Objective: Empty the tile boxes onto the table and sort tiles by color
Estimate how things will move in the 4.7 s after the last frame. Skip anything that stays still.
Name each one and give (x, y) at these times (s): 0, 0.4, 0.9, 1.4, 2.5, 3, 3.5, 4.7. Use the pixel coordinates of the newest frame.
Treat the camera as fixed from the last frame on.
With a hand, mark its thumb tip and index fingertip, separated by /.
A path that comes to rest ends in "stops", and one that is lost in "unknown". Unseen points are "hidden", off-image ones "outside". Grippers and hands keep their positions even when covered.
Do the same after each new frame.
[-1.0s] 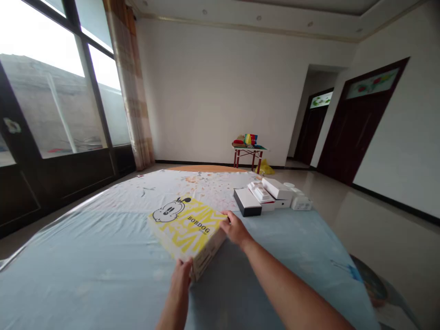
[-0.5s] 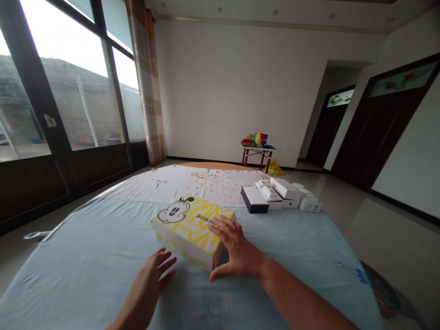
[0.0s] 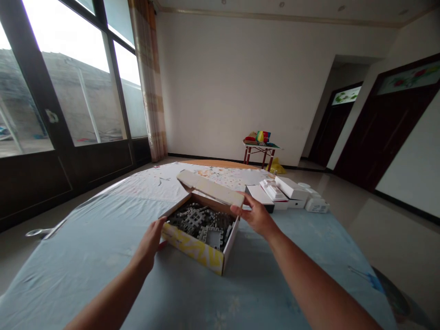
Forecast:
yellow cartoon shoebox lid: (210, 187) (211, 178) (206, 190) (201, 191) stops
white shoebox base: (201, 236) (197, 233) (175, 230) (165, 220) (163, 213) (185, 193) (194, 181) (156, 192)
bunch of gray tiles: (201, 226) (199, 231) (180, 231) (173, 219) (166, 261) (172, 256) stops
left hand: (165, 218)/(167, 219) (163, 222)/(166, 225) (133, 228)/(139, 228) (119, 224)/(128, 224) (118, 227)/(132, 225) (123, 226)/(139, 224) (122, 224)/(139, 222) (142, 227)/(150, 227)
right hand: (234, 209)/(233, 193) (224, 190)/(226, 179) (217, 194)/(217, 194) (197, 207)/(205, 194) (198, 234)/(200, 196) (211, 220)/(222, 185) (217, 198)/(233, 176) (164, 200)/(172, 189)

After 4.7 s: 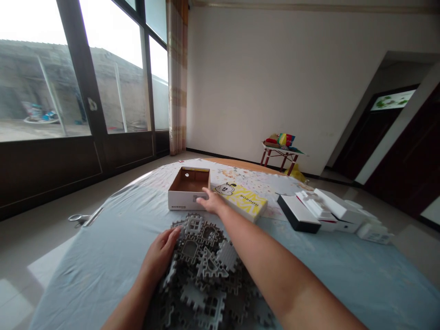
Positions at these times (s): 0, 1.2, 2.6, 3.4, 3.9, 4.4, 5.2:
yellow cartoon shoebox lid: (240, 199) hidden (195, 175) stops
shallow black box: (298, 215) (298, 215) (298, 215) (298, 215) (300, 211) (292, 216) (294, 241)
flat white lid: (300, 208) (300, 208) (300, 208) (300, 208) (297, 205) (286, 210) (274, 227)
left hand: (180, 229)/(185, 228) (180, 228)/(183, 231) (178, 228)/(184, 230) (176, 227)/(181, 230) (169, 224)/(179, 224) (165, 225)/(176, 225) (220, 227)/(214, 211)

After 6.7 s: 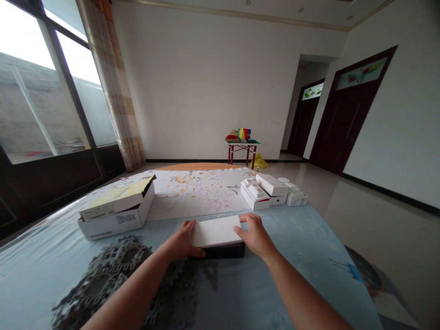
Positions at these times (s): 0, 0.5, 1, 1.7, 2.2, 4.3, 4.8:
bunch of gray tiles: (120, 275) (120, 275) (120, 275) (120, 275) (119, 313) (132, 298) (132, 298)
shallow black box: (217, 246) (218, 240) (188, 218) (194, 239) (209, 221) (191, 201) (194, 199)
flat white lid: (217, 231) (239, 201) (242, 210) (245, 222) stops
bunch of white lattice tiles: hidden (218, 237) (189, 214) (198, 237) (211, 220) (133, 292) (133, 292)
left hand: (202, 254)/(197, 219) (200, 257)/(198, 218) (171, 240)/(163, 203) (161, 276)/(148, 228) (171, 272)/(163, 246) (69, 273)/(86, 271) unknown
right hand: (237, 227)/(239, 222) (255, 209)/(259, 204) unknown

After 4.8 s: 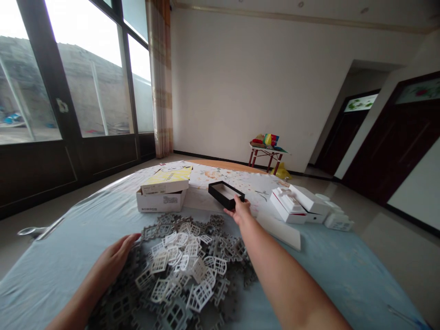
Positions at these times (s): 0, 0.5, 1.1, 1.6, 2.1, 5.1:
shallow black box: (226, 195) (207, 196) (207, 196) (207, 196) (208, 198) (200, 192)
flat white lid: (280, 231) (280, 231) (274, 221) (210, 188) (208, 194) (200, 192)
small white open box: (288, 211) (288, 211) (288, 211) (288, 211) (288, 211) (263, 230)
white molded plastic tray: (289, 201) (289, 201) (289, 201) (289, 201) (289, 201) (264, 217)
right hand: (234, 195)/(239, 196) (223, 201)/(223, 196) (275, 234)/(273, 214) (206, 197)/(217, 188) (220, 189)/(219, 194) (272, 243)/(290, 220)

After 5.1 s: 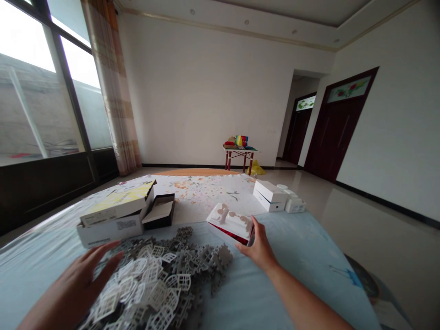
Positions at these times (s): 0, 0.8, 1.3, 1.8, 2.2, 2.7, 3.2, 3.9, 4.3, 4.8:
small white open box: (230, 233) (231, 239) (205, 235) (195, 236) (180, 232) (185, 224) (210, 221) (236, 227) (235, 233) (239, 234)
white molded plastic tray: (230, 220) (219, 220) (176, 232) (132, 244) (130, 245) (126, 244) (126, 245) (151, 235) (214, 215) (236, 222)
bunch of red tiles: (233, 236) (230, 238) (204, 230) (194, 247) (188, 257) (186, 282) stops
left hand: (131, 250)/(134, 238) (204, 237)/(204, 201) unknown
right hand: (240, 244)/(252, 217) (239, 252)/(250, 216) (217, 248)/(221, 209) (212, 247)/(198, 221) (201, 249)/(173, 240) (208, 244)/(180, 243) (226, 238)/(213, 218) (242, 241)/(254, 217) (244, 246)/(253, 218) (244, 246)/(253, 218)

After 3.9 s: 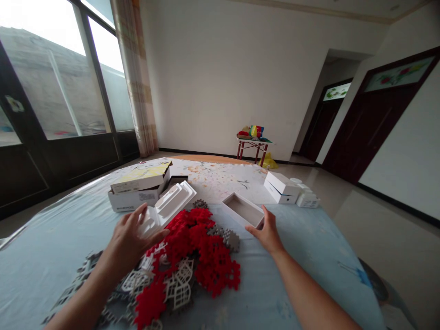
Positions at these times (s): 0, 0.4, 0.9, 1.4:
white molded plastic tray: (167, 206) (222, 196) (242, 208) (241, 208)
left hand: (164, 229)/(147, 205) (213, 215)/(206, 185) (228, 217)/(234, 192) (229, 214)/(232, 185)

